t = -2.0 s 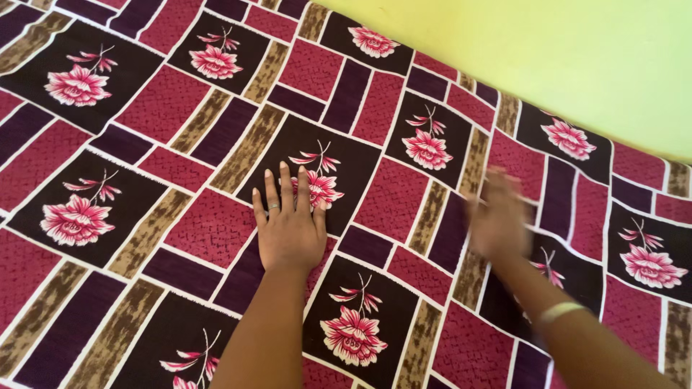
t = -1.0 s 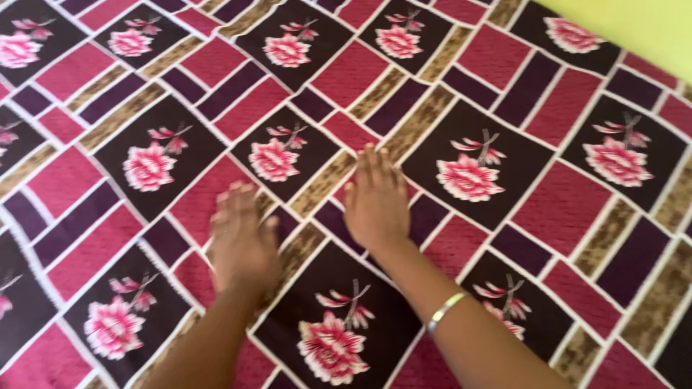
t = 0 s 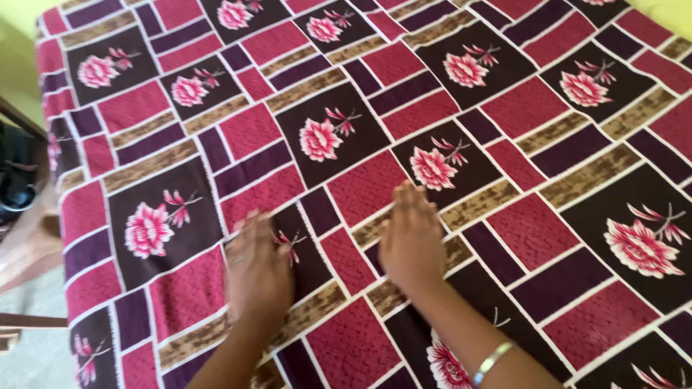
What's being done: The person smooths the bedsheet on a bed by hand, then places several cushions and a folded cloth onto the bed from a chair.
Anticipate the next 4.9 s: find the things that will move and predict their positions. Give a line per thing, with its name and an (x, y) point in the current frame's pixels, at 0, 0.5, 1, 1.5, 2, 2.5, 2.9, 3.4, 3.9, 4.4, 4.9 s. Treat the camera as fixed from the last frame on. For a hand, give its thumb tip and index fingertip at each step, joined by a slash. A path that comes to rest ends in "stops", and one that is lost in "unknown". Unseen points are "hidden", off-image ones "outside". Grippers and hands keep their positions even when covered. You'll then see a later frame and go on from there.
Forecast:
pink and purple floral patchwork bedsheet: (368, 194) (366, 214) (350, 227) (346, 244) (365, 233) (402, 180) (482, 159) (547, 198) (492, 182) (579, 219) (656, 248)
left hand: (284, 246)/(258, 216) (360, 312)/(336, 269) (136, 365)/(108, 340) (254, 312)/(219, 283) outside/(147, 365) (464, 246)/(442, 204) (509, 228)/(499, 190) (534, 219)/(532, 180) (577, 234)/(570, 194) (622, 242)/(618, 200) (618, 246)/(615, 204)
right hand: (386, 219)/(401, 186) (413, 281)/(443, 245) (247, 292)/(273, 245) (345, 259)/(372, 218) outside/(191, 373) (490, 232)/(524, 200) (674, 238)/outside (595, 181)/(624, 158) outside outside outside

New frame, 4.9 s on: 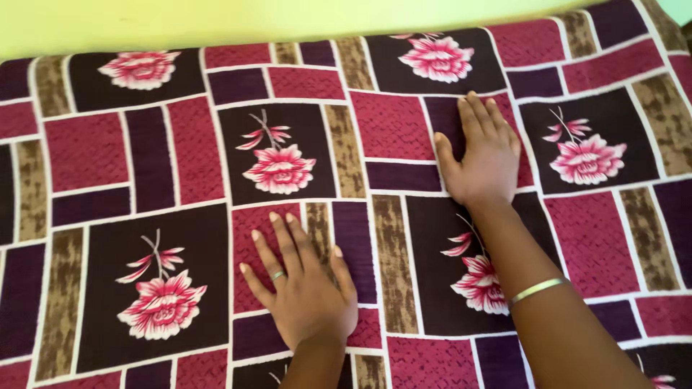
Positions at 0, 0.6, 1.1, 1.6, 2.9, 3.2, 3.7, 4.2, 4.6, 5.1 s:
pink and purple floral patchwork bedsheet: (351, 211) (398, 195) (441, 212) (408, 254) (429, 375) outside outside outside outside outside
left hand: (332, 251)/(287, 218) (335, 246)/(293, 214) (340, 249)/(295, 212) (360, 312)/(325, 269) outside outside outside outside outside outside
right hand: (439, 137)/(464, 99) (429, 126)/(458, 88) (545, 183)/(576, 136) outside/(378, 361) outside outside outside outside outside outside

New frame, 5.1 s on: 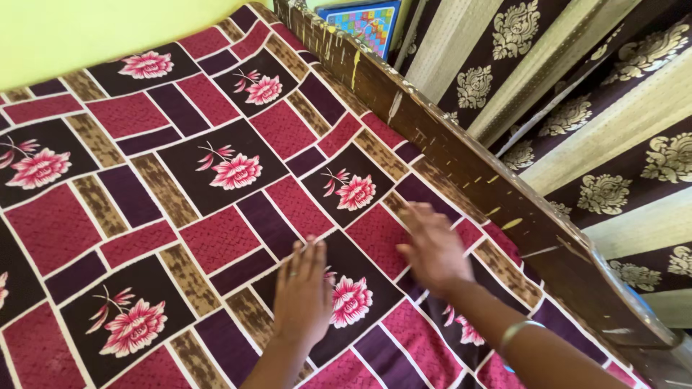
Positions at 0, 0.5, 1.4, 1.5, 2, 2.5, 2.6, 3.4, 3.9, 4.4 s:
pink and purple floral patchwork bedsheet: (265, 227) (241, 228) (199, 240) (209, 244) (235, 276) (214, 250) (199, 243) (164, 232) (145, 226) (160, 222)
left hand: (334, 271)/(322, 236) (221, 308)/(200, 275) (166, 303)/(137, 276) (167, 301)/(132, 275) (158, 273)/(117, 263) (157, 270)/(116, 256) (154, 268)/(112, 253) (152, 265)/(110, 251) (154, 258)/(113, 247) (155, 258)/(114, 245)
right hand: (400, 243)/(406, 210) (381, 216)/(385, 185) (318, 171)/(326, 144) (308, 176)/(315, 149) (190, 252)/(178, 220) (312, 176)/(326, 145) (285, 193)/(294, 158) (280, 156)/(288, 126) (197, 240)/(191, 204) (303, 171)/(307, 140)

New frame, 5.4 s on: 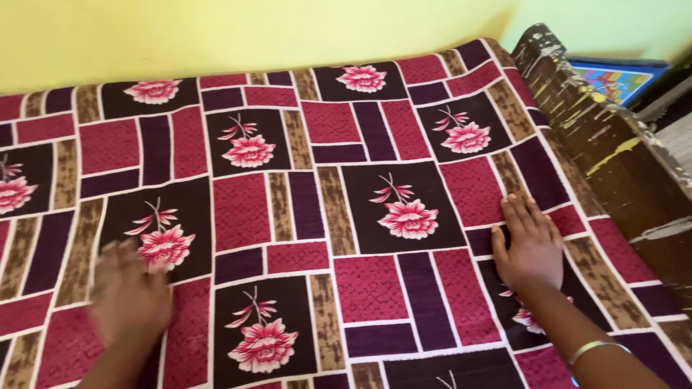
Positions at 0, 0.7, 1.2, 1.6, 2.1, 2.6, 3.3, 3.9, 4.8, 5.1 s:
pink and purple floral patchwork bedsheet: (319, 232) (296, 238) (312, 255) (350, 251) (354, 255) (373, 268) (433, 317) (425, 329) (410, 276) (415, 270)
left hand: (160, 264)/(121, 242) (357, 284)/(336, 242) (257, 290)/(216, 261) (321, 294)/(297, 258) (321, 296)/(297, 260) (328, 297)/(305, 258) (403, 388)/(397, 339) (407, 388)/(395, 337) (414, 377)/(403, 331) (422, 377)/(411, 330)
right hand: (497, 228)/(507, 198) (487, 230)/(494, 202) (440, 245)/(451, 213) (364, 273)/(359, 239) (469, 236)/(487, 207) (403, 288)/(415, 242) outside/(426, 349) outside/(652, 382) (524, 309)/(555, 279) (406, 286)/(416, 243)

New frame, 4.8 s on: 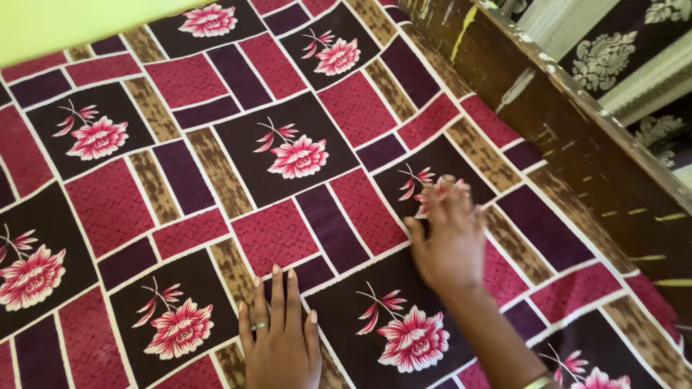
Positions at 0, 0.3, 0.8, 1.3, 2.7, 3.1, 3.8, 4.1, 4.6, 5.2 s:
pink and purple floral patchwork bedsheet: (287, 216) (291, 209) (293, 207) (299, 204) (305, 243) (317, 244) (276, 279) (274, 286) (272, 255) (250, 203)
left hand: (311, 310)/(290, 272) (318, 308)/(297, 268) (372, 222)/(353, 184) (209, 223)/(175, 198) (335, 201)/(318, 171) (244, 211)/(217, 186) (228, 290)/(202, 259) (235, 281)/(208, 260) (236, 274)/(208, 247) (272, 260)/(243, 230)
right hand: (407, 216)/(431, 179) (287, 228)/(287, 182) (384, 182)/(407, 149) (391, 186)/(412, 156) (346, 165)/(353, 134) (349, 167)/(357, 137) (225, 291)/(210, 259) (237, 275)/(237, 233) (385, 195)/(409, 165) (333, 218)/(335, 181)

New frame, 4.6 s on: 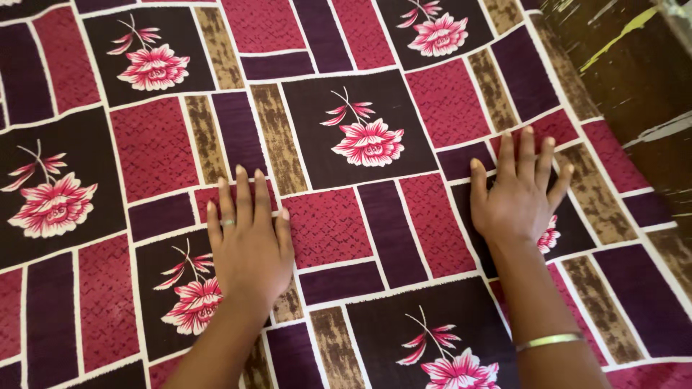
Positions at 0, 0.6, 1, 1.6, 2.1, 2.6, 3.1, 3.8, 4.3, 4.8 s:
pink and purple floral patchwork bedsheet: (324, 200) (316, 132) (328, 142) (328, 171) (318, 174) (276, 167) (263, 165) (277, 162) (224, 181) (166, 172)
left hand: (282, 211)/(255, 172) (329, 205)/(302, 161) (332, 209)/(304, 167) (344, 236)/(329, 187) (366, 252)/(360, 201) (141, 234)/(102, 186) (249, 242)/(228, 192) (171, 247)/(136, 206) (179, 237)/(128, 201) (123, 262)/(85, 214)
right hand: (473, 162)/(509, 133) (407, 174)/(419, 130) (462, 205)/(486, 170) (525, 225)/(553, 188) (374, 213)/(385, 169) (445, 201)/(480, 168) (263, 225)/(258, 175) (284, 213)/(288, 168) (246, 211)/(260, 161) (162, 206)/(169, 150)

